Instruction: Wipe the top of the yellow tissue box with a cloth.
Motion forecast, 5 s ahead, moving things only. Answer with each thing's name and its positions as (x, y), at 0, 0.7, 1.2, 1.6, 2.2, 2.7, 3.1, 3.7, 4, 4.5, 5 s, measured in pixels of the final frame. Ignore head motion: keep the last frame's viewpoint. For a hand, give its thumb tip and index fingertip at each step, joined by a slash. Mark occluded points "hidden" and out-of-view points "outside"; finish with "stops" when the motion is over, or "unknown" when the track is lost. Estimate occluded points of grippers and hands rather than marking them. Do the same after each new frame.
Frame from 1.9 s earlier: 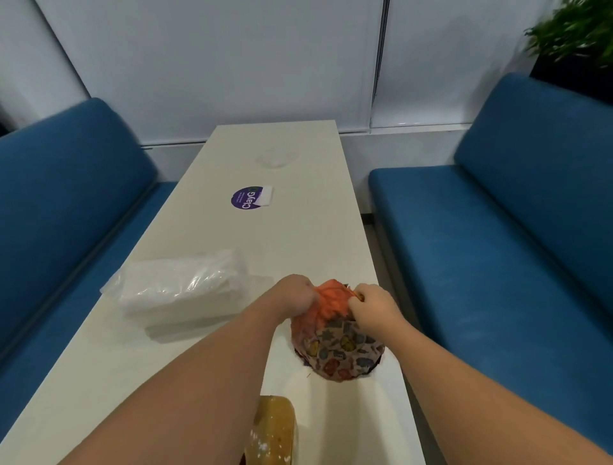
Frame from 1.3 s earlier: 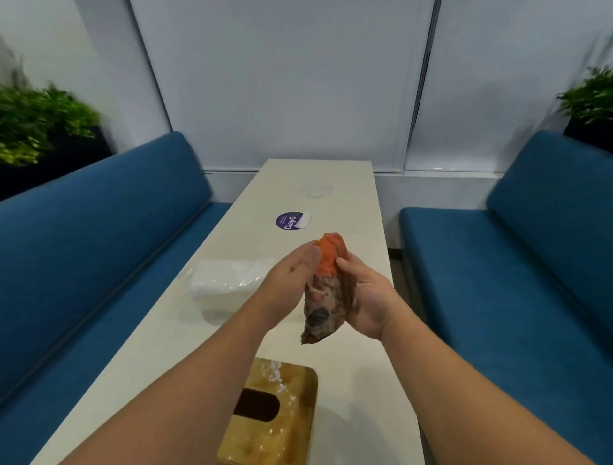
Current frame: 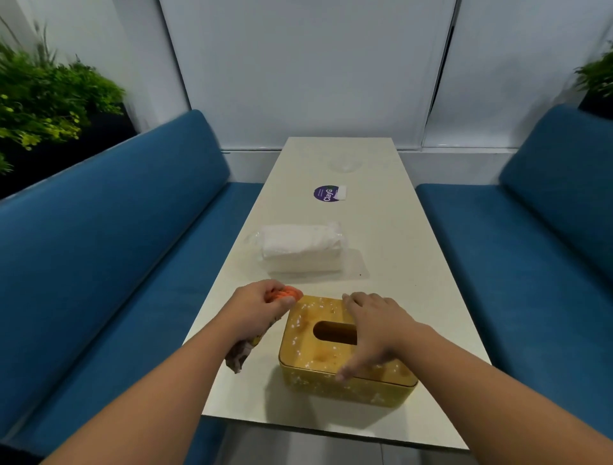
orange and patterned cloth: (261, 321) (323, 298) (334, 304) (334, 307) (310, 306) (309, 298) (300, 307) (300, 320) (307, 325) (301, 330) (291, 342)
left hand: (294, 293)/(288, 287) (329, 294)/(331, 288) (337, 298)/(336, 297) (338, 304)/(336, 300) (313, 303)/(312, 299) (308, 295)/(312, 293) (303, 305)/(304, 303) (301, 317)/(304, 314) (311, 320)/(312, 317) (307, 327)/(309, 325) (297, 344)/(304, 331)

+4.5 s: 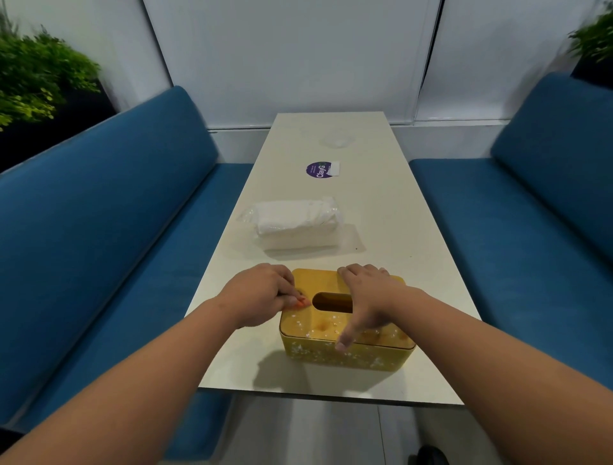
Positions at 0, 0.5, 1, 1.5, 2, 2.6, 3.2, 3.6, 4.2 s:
orange and patterned cloth: (301, 302) (291, 313) (298, 325) (315, 336) (292, 329) (308, 315) (333, 315) (328, 316) (337, 324)
left hand: (306, 298)/(308, 296) (297, 315)/(303, 303) (298, 319)/(304, 316) (316, 332)/(322, 325) (295, 322)/(299, 318) (311, 309)/(314, 307) (334, 309)/(340, 308) (332, 309)/(338, 307) (342, 318)/(343, 317)

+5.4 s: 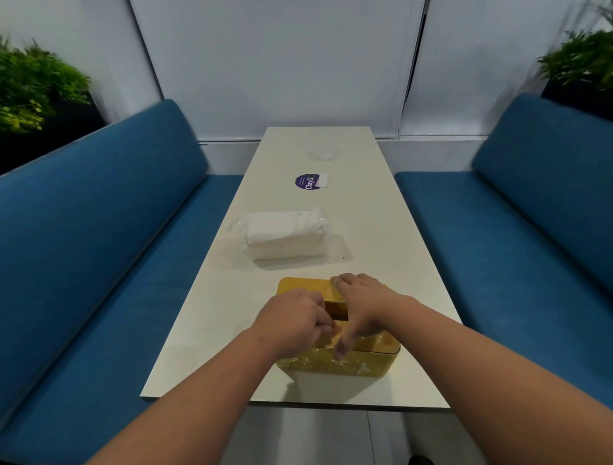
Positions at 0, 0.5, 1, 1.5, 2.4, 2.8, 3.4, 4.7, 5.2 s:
orange and patterned cloth: (334, 330) (306, 340) (304, 335) (290, 308) (333, 293) (340, 295) (345, 283) (305, 277) (293, 307)
left hand: (337, 324)/(339, 323) (310, 332)/(312, 330) (308, 328)/(310, 326) (292, 299)/(291, 300) (336, 285)/(338, 284) (343, 288)/(344, 288) (346, 273)/(348, 276) (310, 268)/(304, 275) (294, 300)/(295, 300)
right hand: (334, 355)/(330, 274) (335, 353)/(330, 273) (347, 356)/(339, 278) stops

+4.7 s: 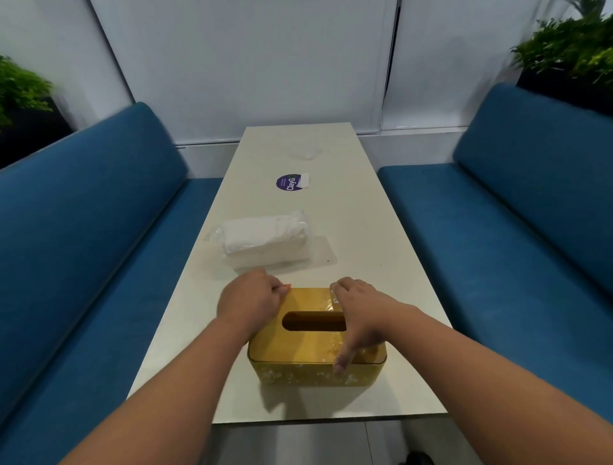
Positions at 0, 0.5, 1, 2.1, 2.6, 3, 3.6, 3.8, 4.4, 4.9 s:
orange and patterned cloth: (286, 287) (274, 321) (296, 342) (320, 337) (342, 348) (348, 357) (341, 348) (339, 341) (328, 354) (322, 353)
left hand: (290, 277)/(286, 284) (275, 313)/(276, 312) (299, 332)/(301, 330) (325, 328)/(324, 328) (345, 338)/(348, 334) (351, 352)/(354, 345) (344, 341)/(347, 337) (343, 335)/(346, 330) (333, 348)/(336, 343) (328, 348)/(331, 342)
right hand: (332, 369)/(326, 285) (332, 370)/(327, 286) (333, 371)/(326, 285) (348, 367)/(339, 280) stops

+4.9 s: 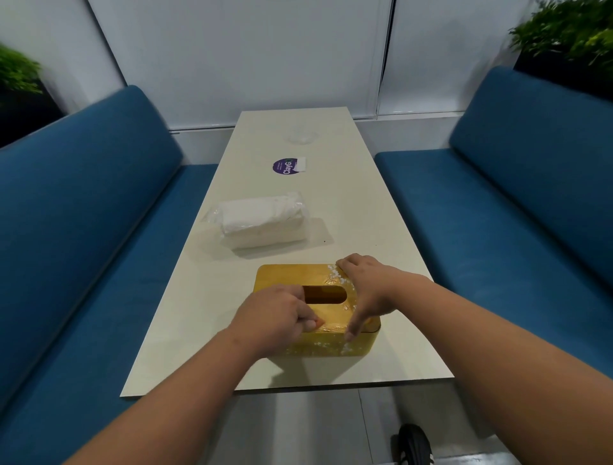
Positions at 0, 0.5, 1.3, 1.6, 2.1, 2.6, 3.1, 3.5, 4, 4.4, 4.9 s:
orange and patterned cloth: (318, 323) (255, 309) (364, 233) (381, 249) (349, 255) (341, 260) (369, 260) (336, 258) (339, 265) (344, 265) (330, 269)
left hand: (324, 317)/(327, 313) (287, 247)/(288, 263) (336, 213)/(335, 209) (334, 283)/(316, 241) (320, 335)/(310, 258) stops
right hand: (344, 337)/(334, 260) (316, 275)/(328, 228) (337, 213)/(333, 201) (356, 242)/(357, 234) (342, 257)/(337, 245) (333, 263)/(334, 254) (358, 265)/(363, 259) (330, 258)/(328, 251) (331, 264)/(331, 257) (338, 263)/(337, 258) (323, 266)/(322, 259)

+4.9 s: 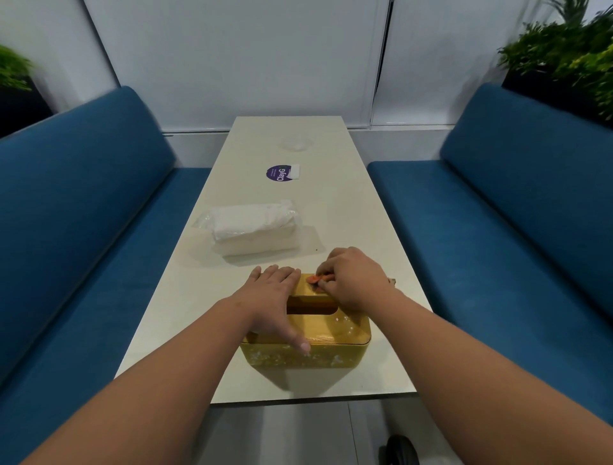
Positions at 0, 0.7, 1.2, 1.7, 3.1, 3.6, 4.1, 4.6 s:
orange and patterned cloth: (322, 279) (336, 283) (327, 284) (366, 268) (360, 281) (361, 297) (368, 328) (370, 325)
left hand: (311, 347)/(302, 267) (310, 347)/(303, 268) (312, 347)/(302, 268) (312, 348)/(302, 267) (329, 344)/(318, 267) stops
right hand: (315, 276)/(314, 269) (330, 281)/(329, 273) (322, 281)/(321, 274) (359, 265)/(360, 261) (354, 278)/(355, 270) (353, 294)/(354, 288) (359, 325)/(358, 317) (360, 322)/(358, 314)

